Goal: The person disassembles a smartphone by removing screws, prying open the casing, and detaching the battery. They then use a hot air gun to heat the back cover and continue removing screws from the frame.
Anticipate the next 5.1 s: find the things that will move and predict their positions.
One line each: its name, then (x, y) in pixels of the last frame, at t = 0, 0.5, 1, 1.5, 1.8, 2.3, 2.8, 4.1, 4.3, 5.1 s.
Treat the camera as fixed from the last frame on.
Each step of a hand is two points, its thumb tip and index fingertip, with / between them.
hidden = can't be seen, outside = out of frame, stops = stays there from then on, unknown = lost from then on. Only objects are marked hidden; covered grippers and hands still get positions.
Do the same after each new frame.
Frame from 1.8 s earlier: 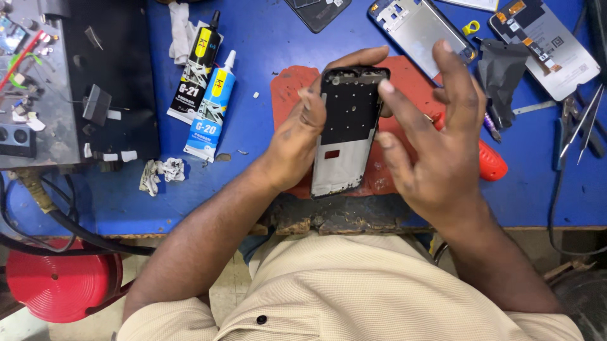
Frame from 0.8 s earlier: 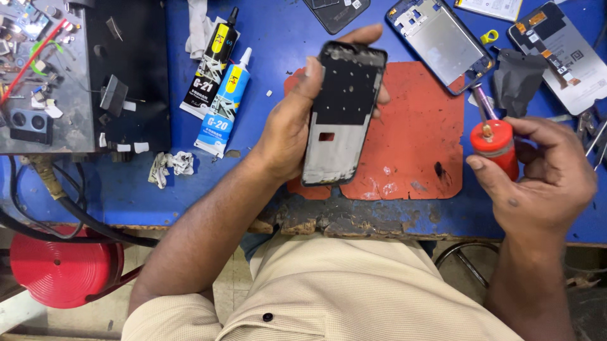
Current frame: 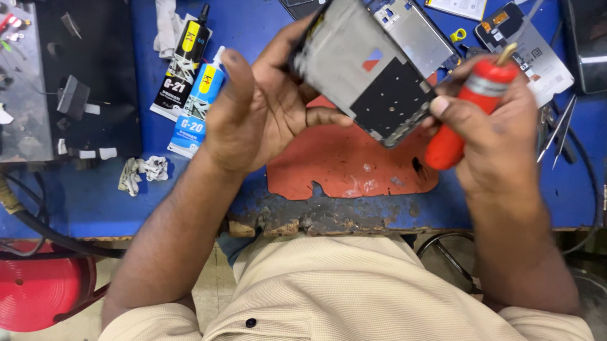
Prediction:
black and silver phone frame: (362, 72) (296, 113) (284, 155) (288, 173) (290, 173) (289, 172) (291, 169) (289, 152) (280, 132) (265, 112)
red rotary tool with thin metal shaft: (474, 109) (427, 142) (414, 130) (405, 138) (384, 145) (365, 152) (347, 161) (324, 177) (342, 176) (366, 176)
left hand: (232, 57)/(329, 24) (236, 41)/(311, 25) (295, 79)/(338, 116) (323, 111)/(344, 154) (329, 111)/(341, 153) (327, 109)/(332, 152) (325, 104)/(340, 148) (306, 77)/(336, 116) (277, 55)/(317, 83) (202, 44)/(284, 62)
right hand: (436, 106)/(457, 83) (406, 149)/(443, 115) (417, 133)/(432, 124) (416, 143)/(421, 135) (392, 145)/(398, 142) (378, 151)/(381, 147) (357, 161)/(363, 158) (338, 172)/(341, 174) (356, 180)/(358, 173) (378, 174)/(375, 164)

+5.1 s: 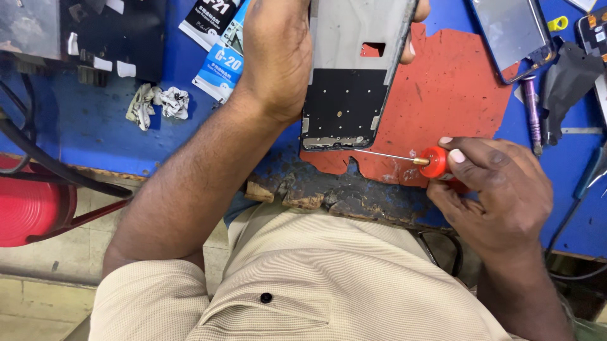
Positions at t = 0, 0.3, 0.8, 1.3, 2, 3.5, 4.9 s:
black and silver phone frame: (353, 62) (351, 60) (352, 56) (352, 60) (352, 50) (284, 64) (405, 146)
red rotary tool with thin metal shaft: (437, 163) (437, 162) (423, 157) (413, 157) (417, 155) (405, 181) (569, 159)
left hand: outside/(395, 0) outside outside outside outside/(377, 1) (104, 99)/outside (410, 188)/(391, 99)
right hand: (440, 163)/(455, 153) (438, 165)/(455, 154) (422, 168)/(443, 154) (413, 164)/(430, 152) (415, 163)/(436, 150) (388, 187)/(421, 168) (530, 163)/(599, 142)

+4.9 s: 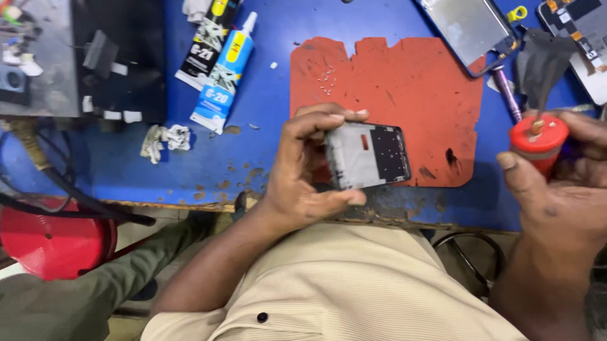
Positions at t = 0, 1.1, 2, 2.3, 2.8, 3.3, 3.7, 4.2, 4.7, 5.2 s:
black and silver phone frame: (368, 155) (345, 162) stops
red rotary tool with thin metal shaft: (538, 144) (408, 248) (419, 169) (383, 157) (376, 155) (391, 154) (416, 155) (444, 158) (426, 152) (412, 152)
left hand: (365, 196)/(330, 118) (235, 212)/(232, 214) (295, 181)/(275, 137) (311, 201)/(282, 125) (309, 199)/(280, 124) (311, 200)/(282, 125) (310, 201)/(284, 125) (312, 199)/(292, 127) stops
right hand: (501, 154)/(564, 123) (407, 272)/(412, 230) (416, 179)/(430, 158) (386, 166)/(390, 150) (381, 162)/(383, 145) (394, 165)/(399, 146) (419, 162)/(422, 146) (442, 162)/(450, 145) (433, 155)/(436, 144) (421, 160)/(420, 145)

